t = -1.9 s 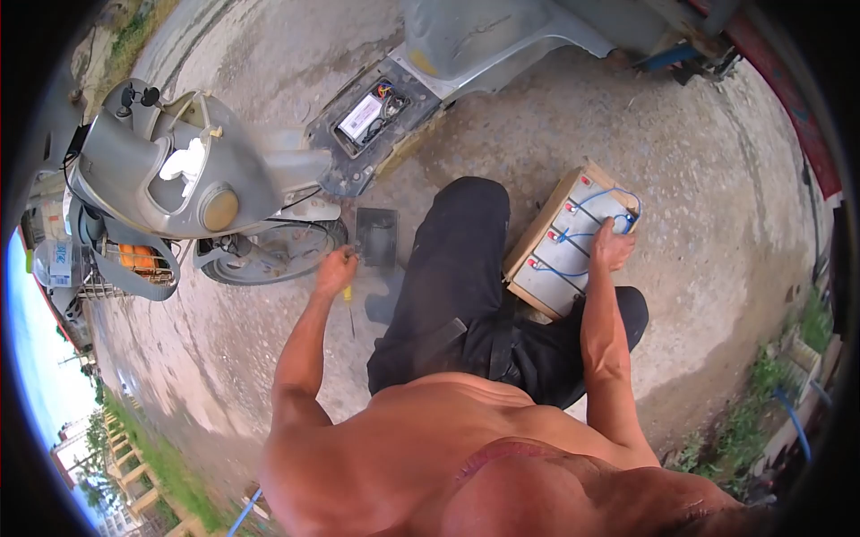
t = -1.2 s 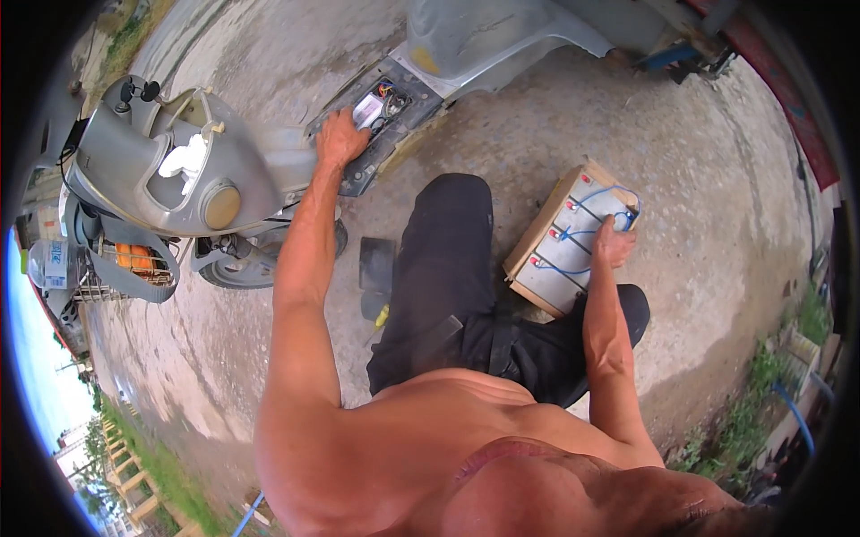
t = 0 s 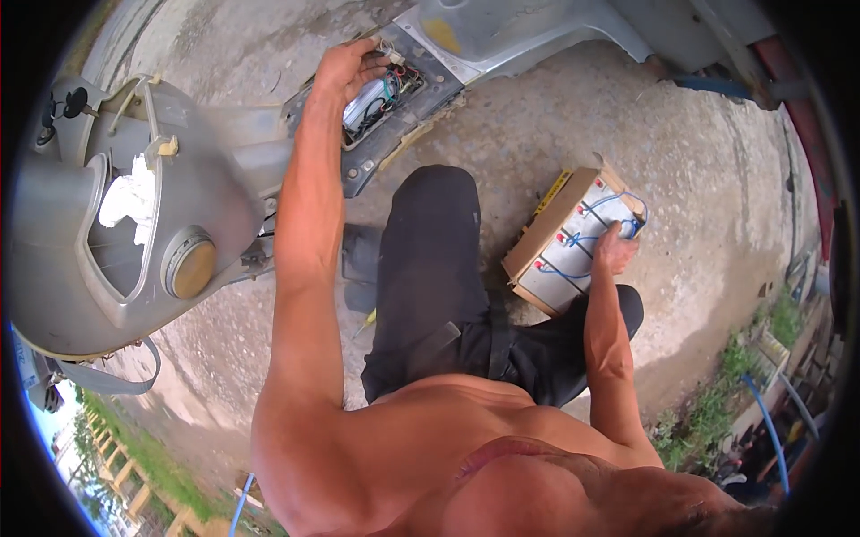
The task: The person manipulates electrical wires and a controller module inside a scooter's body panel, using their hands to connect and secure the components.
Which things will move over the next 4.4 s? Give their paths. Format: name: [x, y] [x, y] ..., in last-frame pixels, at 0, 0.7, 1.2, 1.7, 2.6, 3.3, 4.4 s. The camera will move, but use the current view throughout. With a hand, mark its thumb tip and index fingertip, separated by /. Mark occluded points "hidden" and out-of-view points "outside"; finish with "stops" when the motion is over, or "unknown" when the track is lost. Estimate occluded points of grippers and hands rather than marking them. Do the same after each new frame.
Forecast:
silver controller module with colored wires: [364, 101] [372, 87] [347, 81] [359, 74] [379, 62] [376, 79] [373, 80]
left hand: [375, 39]/[379, 41] [384, 99]/[354, 80] [366, 90]/[325, 71] [400, 68]/[391, 29] [380, 77]/[358, 51] [371, 75]/[354, 66] [364, 80]/[355, 72]
right hand: [618, 223]/[635, 240] [619, 223]/[638, 240] [618, 224]/[635, 242] [622, 225]/[641, 240] [416, 51]/[416, 60] [417, 91]/[423, 77] [411, 109]/[406, 82]

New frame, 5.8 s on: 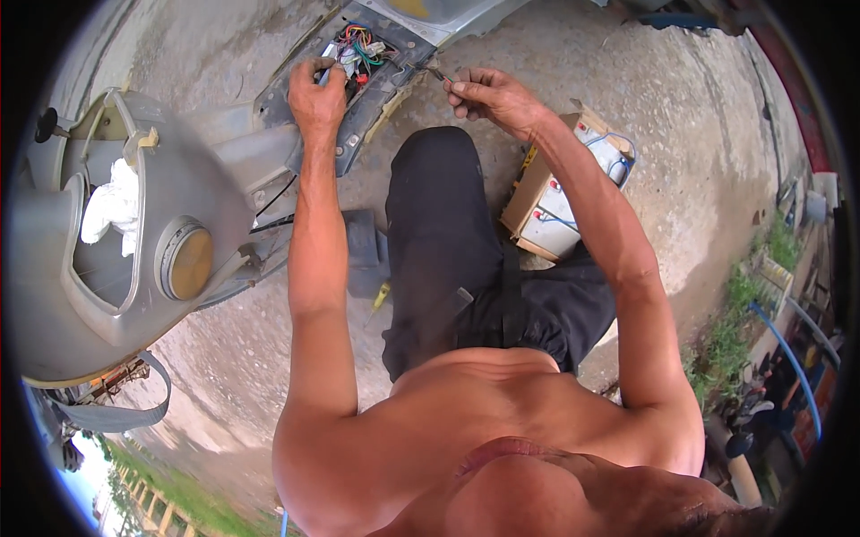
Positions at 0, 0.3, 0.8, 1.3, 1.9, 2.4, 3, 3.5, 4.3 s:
silver controller module with colored wires: [329, 64] [329, 64] [334, 69] [339, 74] [341, 77] [328, 40] [376, 73] [415, 103] [452, 117]
strip of black electrical tape: [435, 74] [435, 77] [398, 34] [406, 15] hidden hidden hidden hidden hidden
left hand: [336, 67]/[328, 63] [336, 66]/[328, 62] [357, 56]/[358, 28] [355, 28]/[341, 25] [345, 93]/[319, 62] [319, 18]/[296, 0] [449, 45]/[440, 26] [450, 143]/[442, 111] [380, 68]/[384, 51]
right hand: [454, 82]/[447, 91] [452, 92]/[446, 96] [406, 30]/[400, 36] [391, 43]/[386, 36] [383, 38]/[392, 30] [391, 39]/[396, 30] [410, 62]/[404, 34] [437, 65]/[422, 75] [437, 90]/[430, 70]

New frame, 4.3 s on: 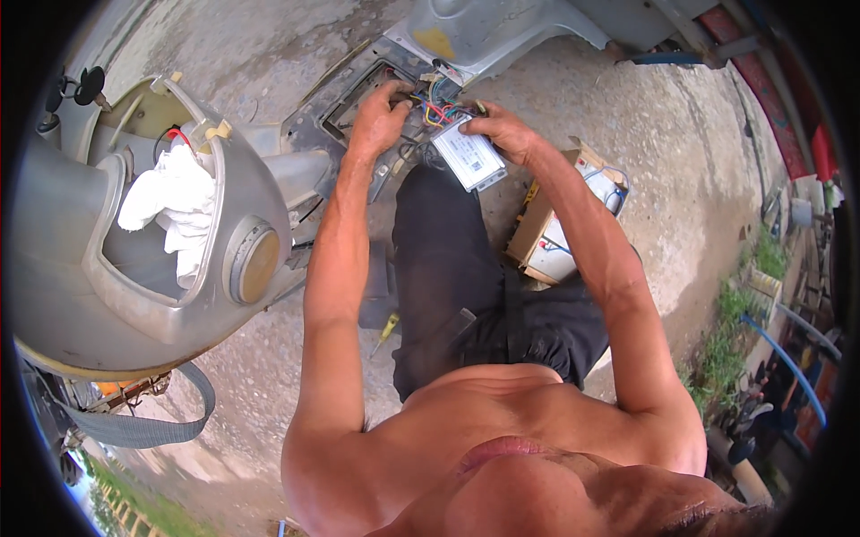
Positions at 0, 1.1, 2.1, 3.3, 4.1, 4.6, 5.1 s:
silver controller module with colored wires: [468, 154] [330, 46] [334, 68] stops
coiled black cable bundle: hidden [370, 96] [336, 86] [321, 88] [326, 95] stops
left hand: [406, 104]/[409, 88] [358, 79]/[371, 85] [321, 88]/[354, 85] [333, 103]/[318, 100] [383, 105]/[388, 105] [385, 112]/[387, 102] [379, 108]/[384, 102]
right hand: [461, 128]/[452, 109] [333, 28]/[339, 41] [397, 82]/[399, 67] [404, 73]/[409, 68] stops

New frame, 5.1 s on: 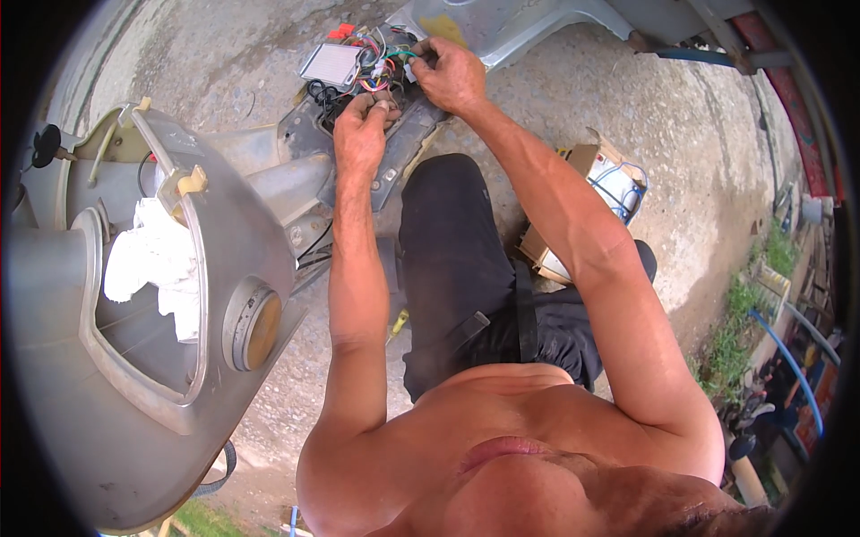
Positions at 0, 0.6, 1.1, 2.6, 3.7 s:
left hand: [384, 103]/[389, 96] [384, 103]/[387, 97] [377, 106]/[383, 98] [371, 99]/[369, 97] [371, 99]/[369, 94]
right hand: [414, 61]/[418, 53] [414, 61]/[418, 54] [413, 62]/[417, 55] [378, 97]/[377, 84] [388, 102]/[382, 90]

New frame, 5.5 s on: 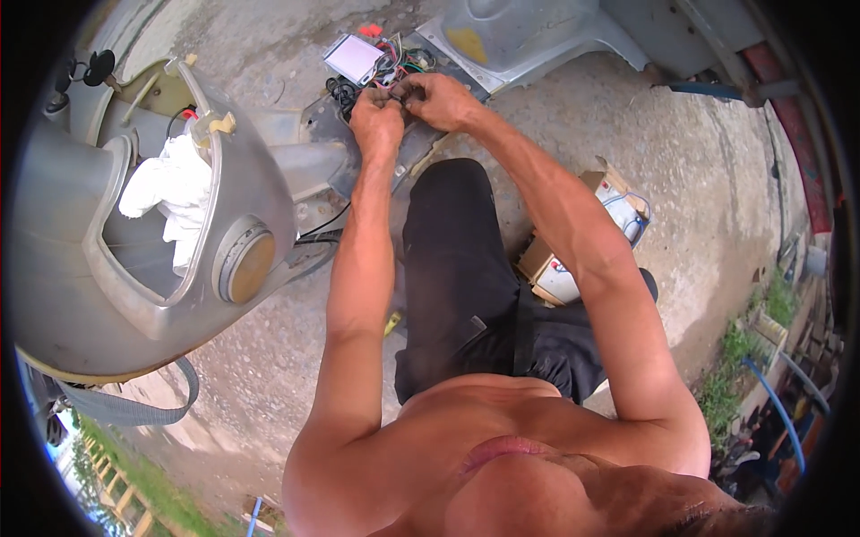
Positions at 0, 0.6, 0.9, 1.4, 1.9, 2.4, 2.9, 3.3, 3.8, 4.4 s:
left hand: [395, 99]/[390, 95] [400, 98]/[400, 90] [395, 96]/[400, 89] [402, 89]/[406, 90] [402, 88]/[401, 91] [406, 92]/[401, 87] [404, 96]/[402, 84] [400, 97]/[400, 89] [400, 92]/[395, 95] [403, 87]/[409, 87]
right hand: [412, 104]/[404, 91] [412, 107]/[408, 95] [409, 105]/[413, 99] [414, 103]/[419, 99] [415, 119]/[420, 116] [415, 130]/[407, 117] [413, 106]/[413, 87] [414, 103]/[415, 89] [413, 100]/[403, 88] [415, 95]/[418, 98]

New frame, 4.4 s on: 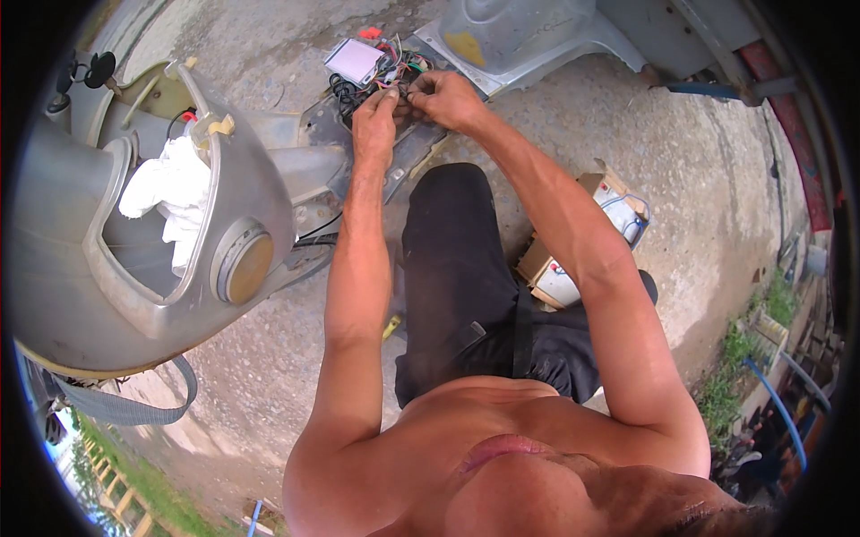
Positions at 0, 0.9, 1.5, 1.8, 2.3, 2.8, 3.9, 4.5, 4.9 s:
right hand: [410, 100]/[413, 102] [412, 147]/[402, 135] [413, 107]/[417, 98] [412, 102]/[424, 101] [399, 126]/[412, 127] [419, 114]/[416, 105] [411, 99]/[399, 89] [411, 92]/[406, 99] [410, 90]/[412, 100]

